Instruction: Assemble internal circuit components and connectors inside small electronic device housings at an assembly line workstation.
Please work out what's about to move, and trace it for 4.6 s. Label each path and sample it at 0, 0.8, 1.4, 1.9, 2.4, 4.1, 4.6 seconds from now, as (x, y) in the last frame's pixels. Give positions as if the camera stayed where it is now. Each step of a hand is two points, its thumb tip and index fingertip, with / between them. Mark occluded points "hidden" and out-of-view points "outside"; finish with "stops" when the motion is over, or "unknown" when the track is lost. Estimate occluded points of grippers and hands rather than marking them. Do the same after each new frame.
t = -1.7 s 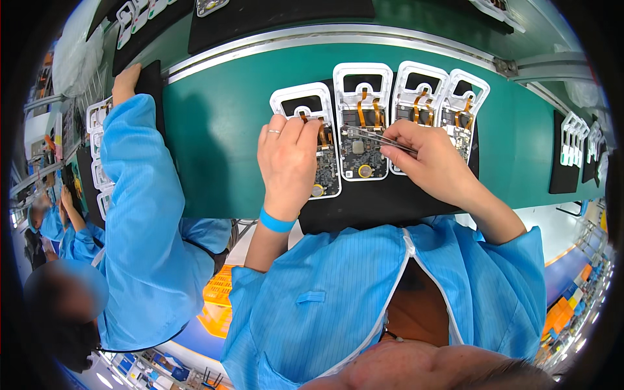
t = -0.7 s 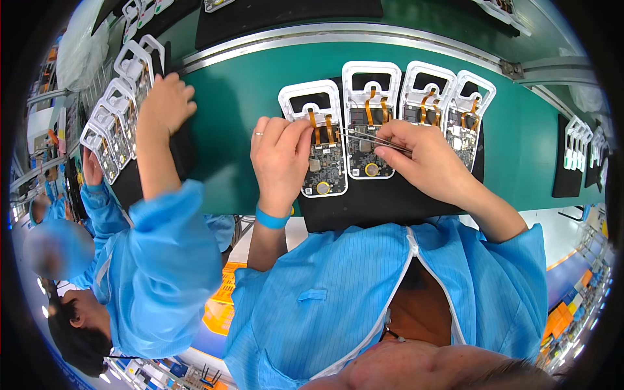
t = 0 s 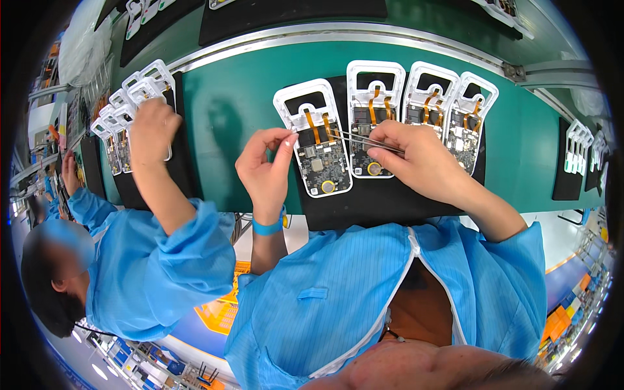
metal tweezers: (369, 141) (327, 154) (323, 147) (329, 152) (332, 149) stops
left hand: (291, 138)/(289, 133) (295, 146)/(293, 142) (289, 154)/(281, 150) (303, 158)/(297, 156) (303, 166)/(300, 160) stops
right hand: (375, 153)/(376, 143) (339, 156)/(343, 173) (333, 152)/(338, 157) (337, 157)/(342, 162) (340, 149)/(345, 152) (338, 144)/(350, 152) (339, 147)/(351, 145)

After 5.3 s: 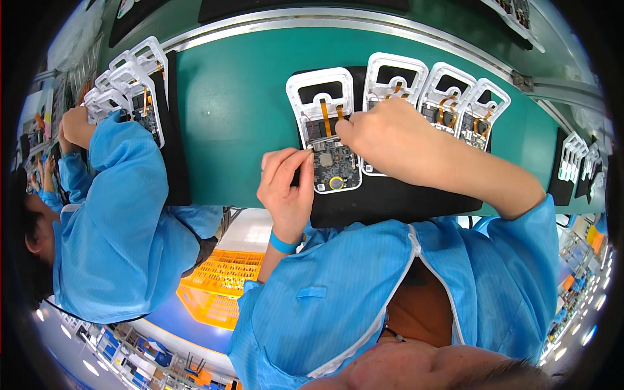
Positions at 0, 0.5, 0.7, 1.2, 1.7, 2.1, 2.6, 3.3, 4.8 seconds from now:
metal tweezers: (332, 139) (400, 112) (395, 77) (364, 108) (362, 104) (363, 101) (363, 84) (326, 119) (326, 118)
left hand: (308, 158)/(306, 152) (353, 296)/(359, 329) (379, 340)/(386, 384) (375, 344)/(374, 383) (368, 344)/(362, 377) (359, 346)/(372, 376) (310, 128)/(301, 126) (301, 121)/(298, 127) (300, 129)/(290, 118)
right hand: (365, 142)/(363, 134) (399, 131)/(403, 134) (406, 110)/(394, 103) (352, 118)/(353, 111) (352, 113)/(348, 105) (352, 113)/(348, 105) (348, 103)/(353, 96) (357, 137)/(352, 125) (355, 139)/(351, 123)

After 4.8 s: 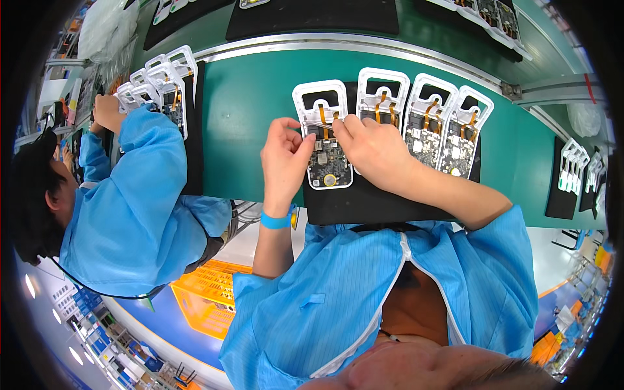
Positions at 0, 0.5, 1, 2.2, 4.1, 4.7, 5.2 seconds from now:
metal tweezers: (327, 126) (443, 83) (407, 106) (402, 105) (410, 102) (460, 117) (453, 111)
left hand: (305, 136)/(297, 126) (356, 141)/(356, 136) (382, 137)/(385, 124) (354, 120)/(352, 118) (344, 141)/(355, 121) (414, 154)/(433, 139) (391, 141)/(404, 121)
right hand: (351, 145)/(348, 131) (442, 102)/(434, 95) (403, 112)/(403, 105) (396, 113)/(400, 105) (427, 121)/(427, 113) (455, 122)/(454, 116) (451, 116)/(455, 108)

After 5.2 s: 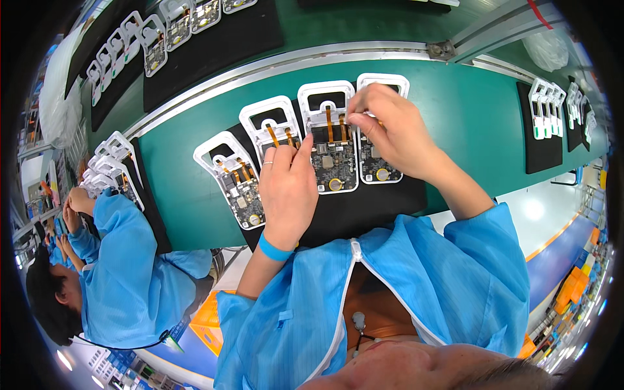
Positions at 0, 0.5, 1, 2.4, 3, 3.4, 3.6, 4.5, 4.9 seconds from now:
metal tweezers: (349, 113) (332, 126) (330, 126) (331, 126) (333, 124) (432, 96) (419, 114) (411, 111) (417, 105)
left hand: (305, 162)/(310, 138) (303, 162)/(309, 136) (305, 162)/(304, 136) (303, 166)/(309, 136) (312, 165)/(309, 136) (339, 172)/(352, 144) (352, 163)/(366, 136) (349, 159)/(362, 131) (350, 160)/(362, 132)
right hand: (349, 119)/(351, 108) (347, 139)/(347, 128) (346, 140)/(348, 129) (358, 140)/(354, 130) (358, 140)/(353, 128) (422, 107)/(414, 98) (406, 119)/(403, 110) (404, 116)/(405, 112) (402, 115)/(404, 107)

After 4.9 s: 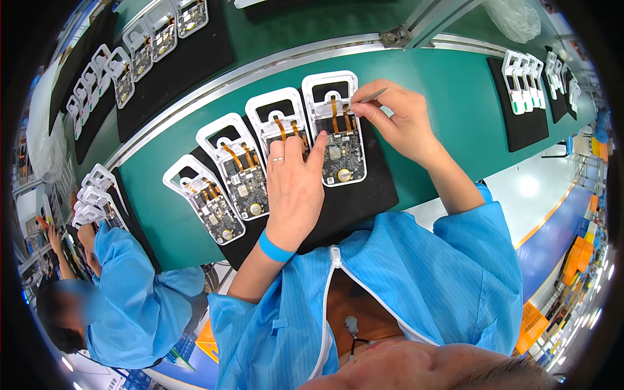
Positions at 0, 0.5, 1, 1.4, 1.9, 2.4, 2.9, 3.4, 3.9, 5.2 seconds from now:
metal tweezers: (369, 98) (332, 116) (335, 117) (334, 117) (335, 117) (336, 115) (334, 118) (333, 116) (347, 117) (396, 64)
black foam tray with four white housings: (291, 184) (291, 184) (291, 184) (291, 184) (291, 184) (291, 184) (291, 184) (291, 184) (291, 184) (270, 142)
white device housing with circuit board: (207, 199) (207, 199) (207, 199) (207, 199) (207, 199) (207, 199) (207, 199) (207, 199) (207, 199) (174, 156)
left hand: (310, 166)/(319, 135) (311, 160)/(315, 130) (308, 158)/(313, 129) (309, 155)/(311, 125) stops
right hand: (354, 111)/(356, 103) (345, 126)/(345, 118) (349, 126)/(351, 119) (348, 125)/(350, 118) (351, 127)/(351, 118) (352, 128)/(353, 118) (350, 127)/(350, 118) (361, 128)/(346, 113) (361, 132)/(359, 121) (381, 88)/(389, 79)

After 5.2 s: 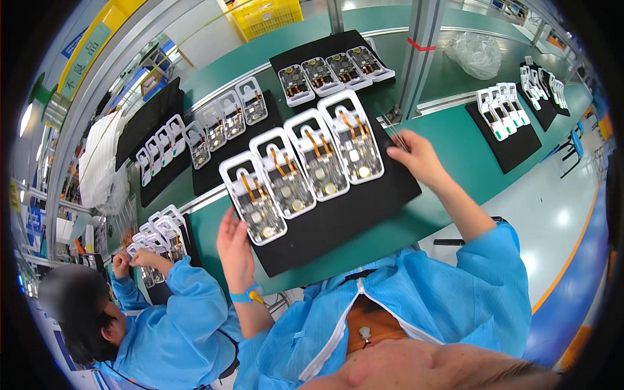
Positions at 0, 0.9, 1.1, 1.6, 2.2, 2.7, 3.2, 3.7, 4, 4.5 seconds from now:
metal tweezers: (394, 134) hidden hidden hidden (270, 126) (278, 118) (329, 169) (393, 195) (405, 190) (400, 157)
black foam tray with four white housings: (322, 192) (326, 69) (326, 66) (328, 75) stops
black foam tray with four white housings: (234, 138) (234, 138) (234, 138) (234, 138) (236, 141) (237, 147) (273, 203) (320, 225) stops
white device housing with circuit board: (253, 198) (284, 65) (285, 61) (288, 71) (288, 68) (288, 68) (288, 68) (288, 68) (288, 68) hidden
left hand: (243, 222)/(235, 206) (276, 73)/(270, 69) (275, 69)/(270, 65) (273, 76)/(276, 73) (196, 176)/(192, 175) (192, 190)/(189, 182) (230, 265)/(219, 253) (255, 375)/(246, 366) (263, 300)/(254, 283) (241, 221)/(224, 208)
right hand: (388, 151)/(393, 145) (381, 42)/(383, 42) (381, 39)/(383, 40) (377, 45)/(380, 46) (273, 134)/(285, 128) (278, 137)/(288, 128) (332, 188)/(339, 176) (388, 212)/(393, 199) (396, 199)/(397, 189) (384, 159)/(385, 161)

